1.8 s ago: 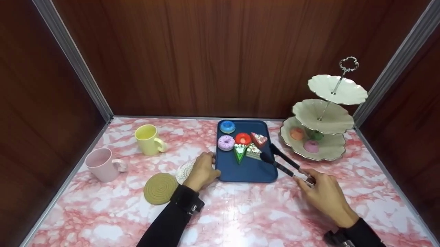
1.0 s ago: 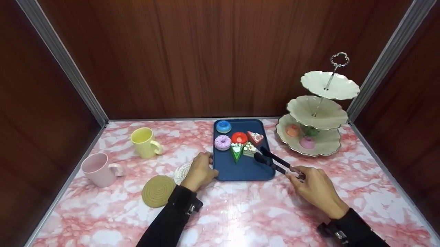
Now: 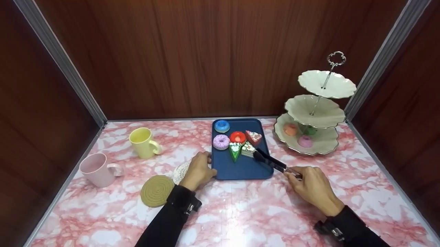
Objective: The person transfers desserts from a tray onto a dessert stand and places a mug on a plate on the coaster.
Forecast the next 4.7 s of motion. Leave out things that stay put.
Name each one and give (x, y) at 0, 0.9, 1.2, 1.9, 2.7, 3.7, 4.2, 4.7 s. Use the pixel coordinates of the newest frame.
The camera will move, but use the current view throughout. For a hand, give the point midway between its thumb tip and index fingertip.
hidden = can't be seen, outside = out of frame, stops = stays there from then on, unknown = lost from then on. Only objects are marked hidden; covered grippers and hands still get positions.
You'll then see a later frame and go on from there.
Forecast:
black and steel tongs: (276, 163) (278, 162) (278, 160) (286, 150) (310, 130) (321, 121) stops
cream cake slice: (248, 149) (249, 148) (250, 144) (256, 133) (283, 106) (298, 100) (299, 104) (301, 108)
right hand: (288, 171) (290, 169) (292, 167) (300, 159) (322, 141) (330, 129) stops

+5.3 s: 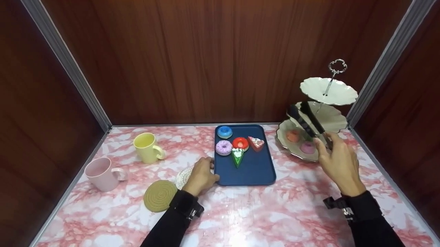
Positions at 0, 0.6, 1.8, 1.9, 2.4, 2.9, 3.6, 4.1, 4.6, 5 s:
black and steel tongs: (309, 125) (289, 136) (262, 162) (261, 162) (257, 163) (255, 163) (253, 165) (254, 165) (257, 162) (263, 159)
green cake slice: (237, 156) (237, 156) (237, 156) (237, 156) (237, 156) (237, 156) (237, 156) (238, 156) (240, 151) (246, 147)
right hand: (322, 135) (302, 146) (272, 163) (271, 163) (268, 164) (266, 164) (263, 166) (264, 166) (269, 165) (275, 162)

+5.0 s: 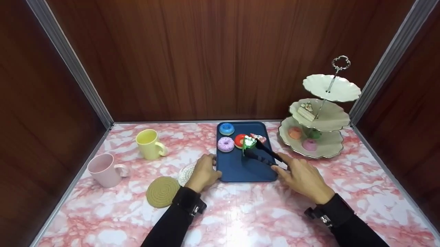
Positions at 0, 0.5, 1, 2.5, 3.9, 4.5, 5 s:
black and steel tongs: (265, 155) (280, 147) (296, 138) (339, 127) (343, 123) (344, 123) (334, 125)
green cake slice: (249, 143) (262, 132) (280, 120) (327, 109) stops
right hand: (277, 158) (291, 152) (309, 143) (348, 133) (353, 122) (355, 126) (346, 132)

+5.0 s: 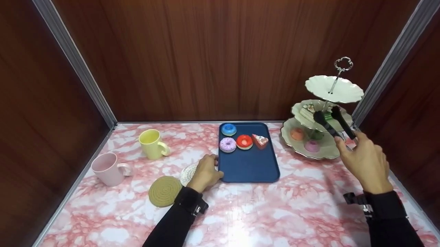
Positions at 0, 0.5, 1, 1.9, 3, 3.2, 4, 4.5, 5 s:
black and steel tongs: (336, 126) (322, 128) (302, 136) (278, 151) (273, 149) (272, 148) (275, 146) (276, 144) (279, 142)
red cake slice: (260, 141) (260, 141) (260, 141) (260, 141) (259, 139) (259, 138) (259, 136) (259, 133) (260, 130)
right hand: (349, 134) (333, 136) (315, 144) (292, 159) (283, 155) (283, 155) (286, 154) (286, 153) (290, 151)

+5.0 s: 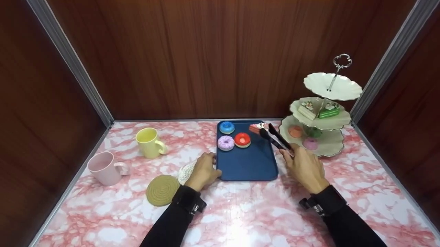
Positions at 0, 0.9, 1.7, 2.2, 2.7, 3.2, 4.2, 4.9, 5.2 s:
black and steel tongs: (277, 140) (292, 135) (315, 129) (330, 128) (339, 130) (342, 131) (332, 126) (303, 133) (292, 140)
red cake slice: (258, 128) (271, 120) (293, 112) (307, 111) (315, 115) (316, 119) stops
right hand: (288, 149) (303, 143) (324, 138) (340, 138) (350, 137) (353, 137) (343, 134) (315, 140) (303, 145)

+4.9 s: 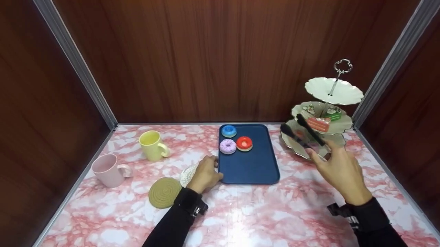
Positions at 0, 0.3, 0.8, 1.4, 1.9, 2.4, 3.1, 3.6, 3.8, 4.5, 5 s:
black and steel tongs: (305, 137) (293, 144) (277, 150) (265, 152) (262, 152) stops
right hand: (317, 144) (305, 149) (289, 155) (276, 156) (272, 155) (271, 154) (272, 155) (272, 154) (272, 153) (275, 154) (275, 155)

